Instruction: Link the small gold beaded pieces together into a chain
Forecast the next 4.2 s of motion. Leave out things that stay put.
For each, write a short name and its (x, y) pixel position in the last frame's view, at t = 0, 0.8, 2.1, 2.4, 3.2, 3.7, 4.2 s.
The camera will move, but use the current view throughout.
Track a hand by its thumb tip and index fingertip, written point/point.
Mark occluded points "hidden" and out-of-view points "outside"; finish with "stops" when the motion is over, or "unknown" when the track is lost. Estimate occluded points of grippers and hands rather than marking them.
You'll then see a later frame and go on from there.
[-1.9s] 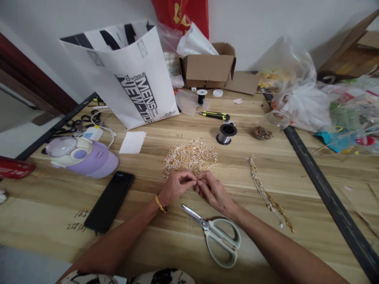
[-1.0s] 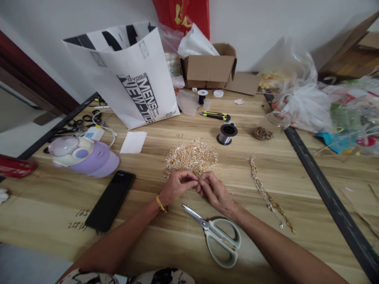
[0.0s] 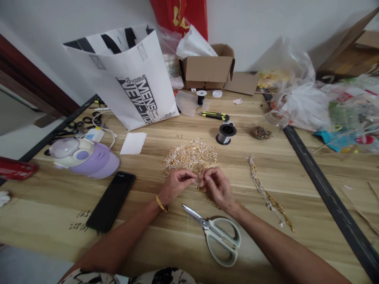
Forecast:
right hand: (207, 177)/(206, 180) (201, 181)/(198, 182) (199, 182)/(199, 177) (199, 182)/(199, 177) (198, 183)/(199, 177) (198, 183)/(198, 179) (197, 183)/(197, 181)

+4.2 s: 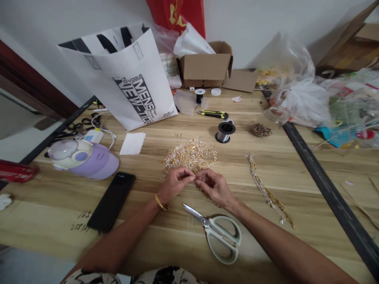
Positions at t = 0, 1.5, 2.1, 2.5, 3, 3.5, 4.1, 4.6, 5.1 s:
right hand: (197, 182)/(196, 180) (201, 176)/(201, 175) (204, 174)/(200, 172) (201, 176)/(201, 174) (199, 179)/(197, 182) stops

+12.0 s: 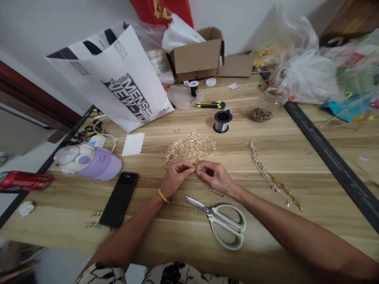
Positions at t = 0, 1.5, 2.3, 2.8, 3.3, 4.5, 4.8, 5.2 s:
left hand: (197, 170)/(195, 170) (197, 172)/(196, 171) (197, 171)/(196, 171) (196, 169)/(196, 172) (196, 170)/(194, 174) (195, 168)/(193, 173) (189, 163)/(188, 169) (183, 159)/(184, 163)

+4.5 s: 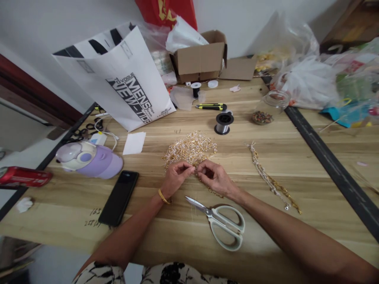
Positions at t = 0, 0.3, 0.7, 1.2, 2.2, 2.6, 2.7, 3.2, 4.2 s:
left hand: (196, 169)/(194, 173) (190, 163)/(189, 169) (184, 159)/(185, 164) (182, 158)/(182, 161) (186, 160)/(185, 167) (185, 160)/(183, 166) (185, 160)/(183, 166) (185, 160)/(183, 166) (198, 179)/(195, 184)
right hand: (198, 175)/(198, 174) (198, 175)/(198, 175) (197, 175)/(196, 171) (197, 175)/(197, 173) (203, 167)/(199, 168) (205, 164)/(201, 165) (205, 164)/(201, 165) (204, 164)/(201, 164) (193, 189)/(196, 178)

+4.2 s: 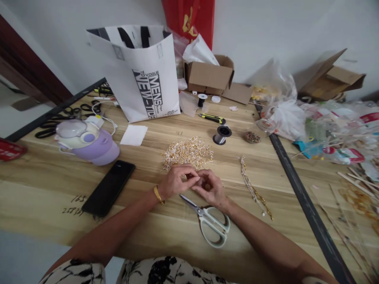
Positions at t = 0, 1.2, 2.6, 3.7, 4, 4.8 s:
short gold beaded chain: (201, 185) (204, 185) (201, 193) (200, 188) (199, 187) (197, 186)
left hand: (200, 178)/(196, 182) (197, 169)/(196, 172) (194, 191)/(191, 194) (202, 176)/(201, 181) (202, 177)/(200, 181) (212, 171)/(209, 173)
right hand: (193, 187)/(196, 177) (211, 166)/(210, 169) (217, 177)/(218, 180) (205, 179)/(205, 181) (205, 181)/(203, 183) (201, 187)/(199, 189)

